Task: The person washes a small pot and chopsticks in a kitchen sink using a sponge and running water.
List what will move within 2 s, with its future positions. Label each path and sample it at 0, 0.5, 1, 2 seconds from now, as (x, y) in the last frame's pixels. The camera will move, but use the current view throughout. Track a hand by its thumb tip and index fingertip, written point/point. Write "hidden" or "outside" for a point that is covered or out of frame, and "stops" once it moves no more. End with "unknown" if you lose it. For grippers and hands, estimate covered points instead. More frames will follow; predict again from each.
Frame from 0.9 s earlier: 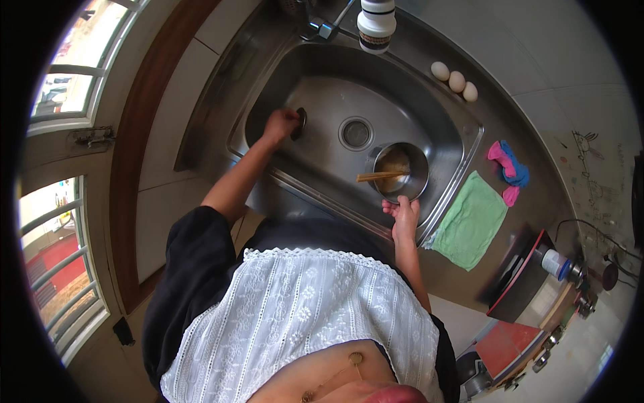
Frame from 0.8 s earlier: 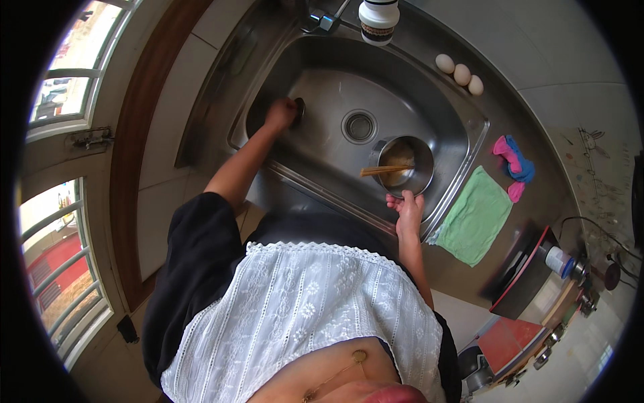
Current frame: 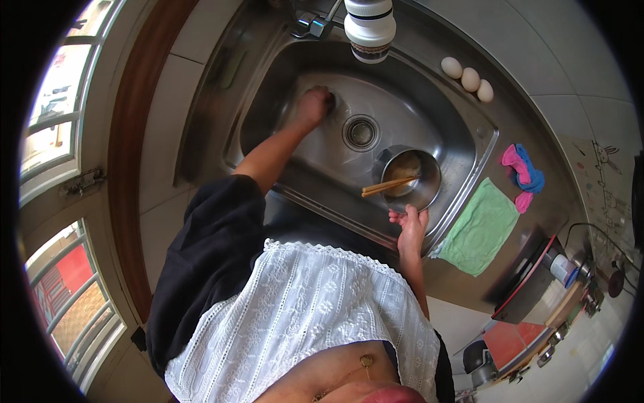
round metal drain cover: (328, 102) (365, 112) (379, 134) (362, 144)
left hand: (330, 104)/(330, 99) (365, 115)/(364, 112) (383, 137)/(382, 132) (362, 148)/(363, 145)

